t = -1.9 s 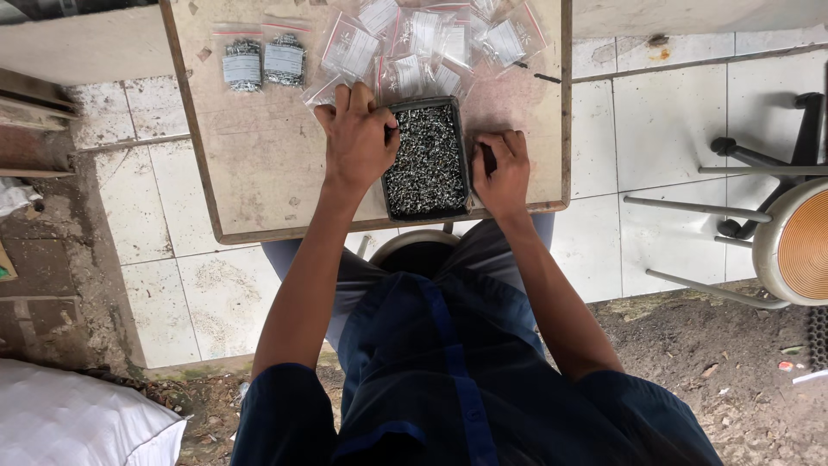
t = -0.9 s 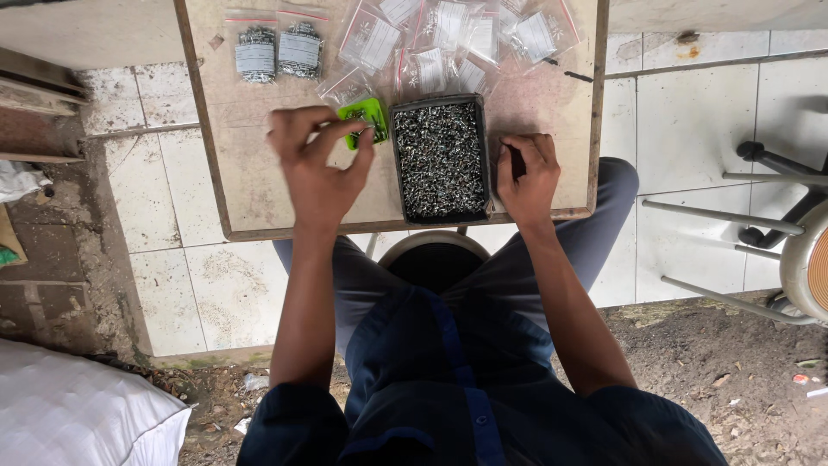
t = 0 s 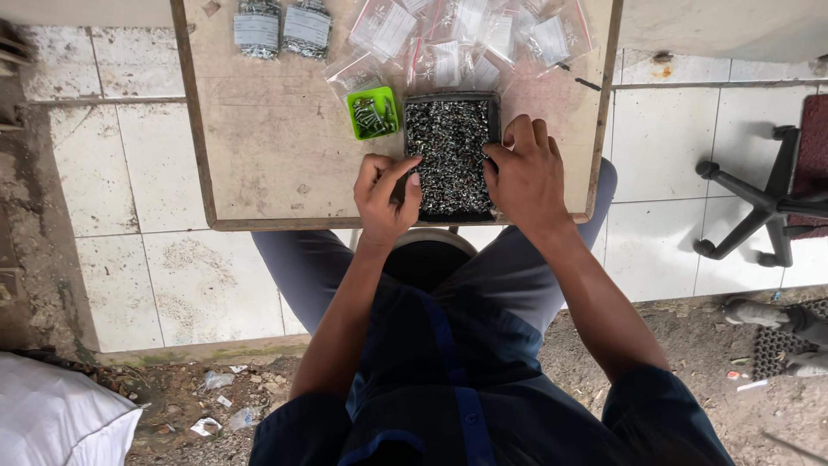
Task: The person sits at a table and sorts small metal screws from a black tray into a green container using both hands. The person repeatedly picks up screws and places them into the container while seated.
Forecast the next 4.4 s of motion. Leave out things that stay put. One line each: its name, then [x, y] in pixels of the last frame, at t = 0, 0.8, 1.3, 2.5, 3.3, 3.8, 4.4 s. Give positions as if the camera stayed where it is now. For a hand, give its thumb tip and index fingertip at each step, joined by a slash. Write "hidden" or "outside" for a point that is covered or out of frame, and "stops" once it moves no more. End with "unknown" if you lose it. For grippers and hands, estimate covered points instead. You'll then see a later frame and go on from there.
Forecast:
left hand: [414, 172]/[422, 157] [411, 163]/[421, 154] [398, 161]/[411, 152] [404, 157]/[413, 151] [374, 156]/[382, 143] [384, 154]/[391, 145] [390, 154]/[397, 149]
right hand: [490, 161]/[489, 152] [471, 187]/[456, 194] [446, 188]/[427, 195] [441, 120]/[430, 120] [430, 105]/[417, 97] [435, 125]/[436, 127] [434, 134]/[432, 130]

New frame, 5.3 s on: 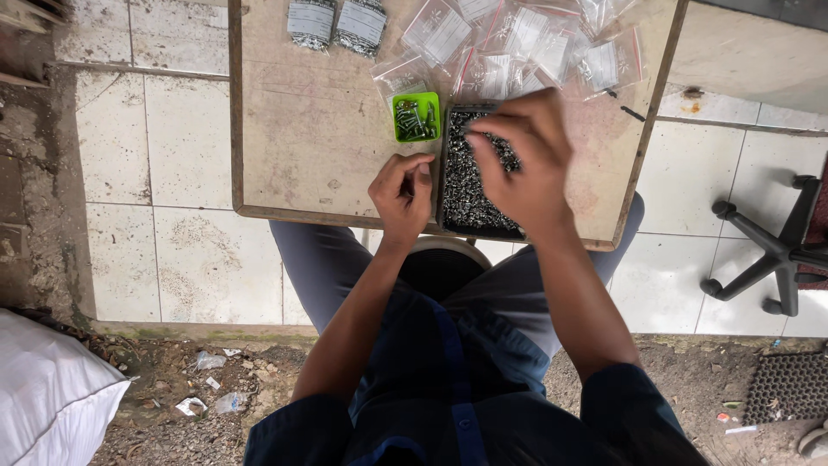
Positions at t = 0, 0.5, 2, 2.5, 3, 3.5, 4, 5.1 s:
left hand: [421, 161]/[433, 156] [422, 162]/[435, 159] [435, 162]/[444, 159] [438, 163]/[447, 160] [470, 183]/[471, 169] [473, 180]/[467, 182] [408, 137]/[404, 129] [472, 167]/[465, 173]
right hand: [470, 129]/[469, 127] [457, 160]/[461, 153] [482, 180]/[481, 161] [475, 174]/[472, 176] [483, 175]/[482, 174] [515, 176]/[514, 174] [507, 178]/[509, 176] [492, 171]/[493, 174]

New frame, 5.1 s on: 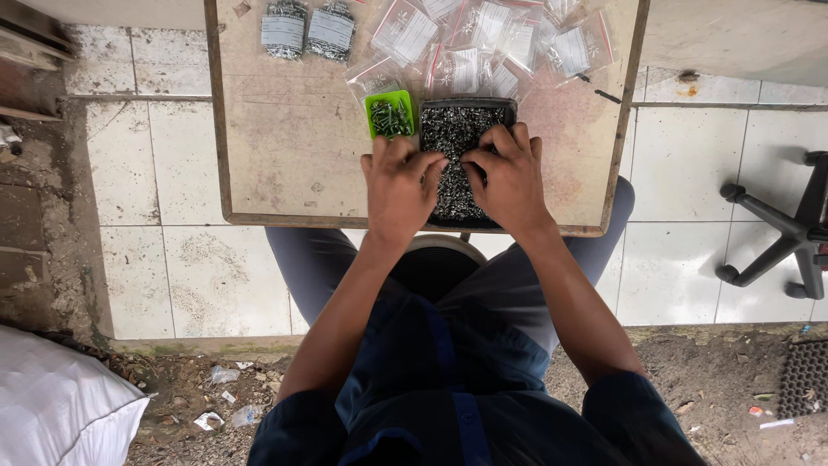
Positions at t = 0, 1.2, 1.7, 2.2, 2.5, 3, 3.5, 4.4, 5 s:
small metal screw: hidden hidden hidden [430, 155] [375, 120] hidden hidden hidden hidden
small metal screw: hidden hidden hidden [466, 159] [439, 144] [384, 116] hidden hidden hidden
left hand: [445, 157]/[438, 164] [432, 180]/[431, 169] [445, 173]/[442, 176] [430, 158]/[426, 159] [373, 126]/[369, 123] [318, 133]/[320, 124] [439, 164]/[438, 158] [382, 117]/[377, 120] [449, 183]/[442, 176]
right hand: [466, 161]/[467, 163] [463, 144]/[461, 132] [470, 167]/[468, 164] [473, 159]/[467, 159] [447, 143]/[442, 144] [387, 114]/[382, 114] [463, 174]/[460, 164] [456, 179]/[457, 174] [482, 146]/[481, 144]

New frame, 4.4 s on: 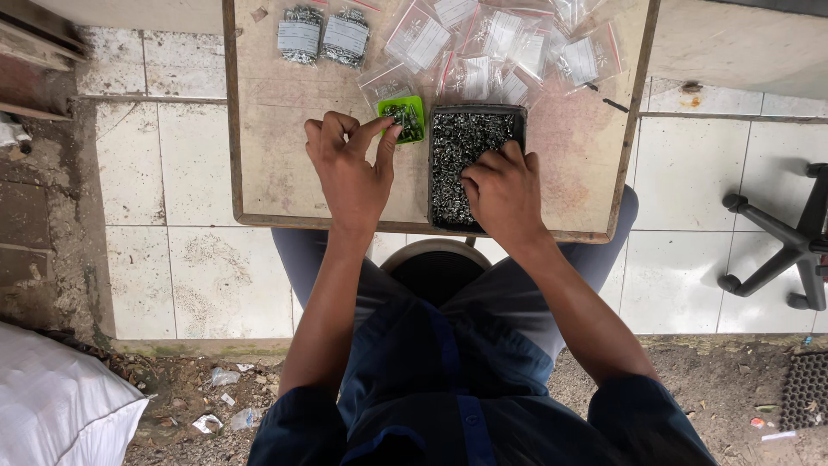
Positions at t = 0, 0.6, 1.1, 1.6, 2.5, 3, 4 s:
left hand: [395, 123]/[390, 126] [458, 188]/[452, 181] [455, 184]/[453, 184] [463, 172]/[451, 185] [407, 169]/[412, 159] [440, 169]/[444, 187] [384, 133]/[384, 126]
right hand: [465, 184]/[466, 180] [492, 152]/[491, 151] [468, 179]/[466, 172] [472, 179]/[475, 175] [457, 156]/[453, 150] [477, 188]/[477, 180] [486, 160]/[475, 161]

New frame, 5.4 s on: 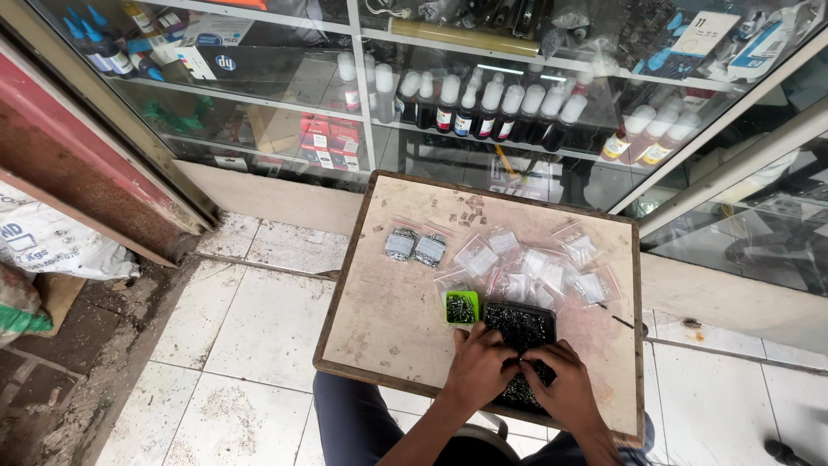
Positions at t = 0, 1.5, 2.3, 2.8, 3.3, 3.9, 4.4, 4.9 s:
left hand: [519, 368]/[517, 355] [510, 372]/[511, 363] [516, 355]/[514, 359] [511, 349]/[507, 352] [459, 310]/[454, 304] [502, 360]/[500, 360] [512, 364]/[511, 364] [516, 357]/[509, 361]
right hand: [526, 364]/[524, 359] [540, 361]/[540, 359] [551, 356]/[553, 356] [536, 337]/[542, 341] [520, 341]/[528, 341] [528, 365]/[528, 354] [533, 362]/[534, 360] [541, 355]/[539, 353]

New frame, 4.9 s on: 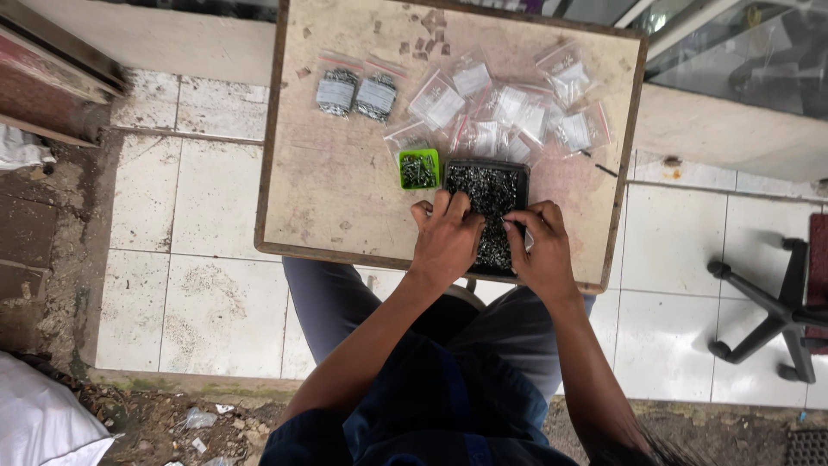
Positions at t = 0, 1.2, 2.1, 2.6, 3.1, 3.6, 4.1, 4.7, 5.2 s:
small metal screw: hidden hidden [485, 219] [488, 217] [415, 165] hidden hidden hidden hidden
left hand: [482, 223]/[473, 228] [417, 180]/[417, 183] [482, 231]/[488, 219] [485, 221]/[482, 222] [412, 174]/[409, 171] [468, 231]/[470, 232] [466, 224]/[459, 228] [477, 229]/[464, 220] [484, 232]/[485, 227]
right hand: [510, 219]/[507, 217] [482, 226]/[483, 224] [488, 223]/[485, 217] [491, 218]/[487, 215] [486, 228]/[490, 230] [485, 239]/[484, 226] [485, 230]/[485, 228] [501, 241]/[496, 236] [506, 223]/[503, 221]

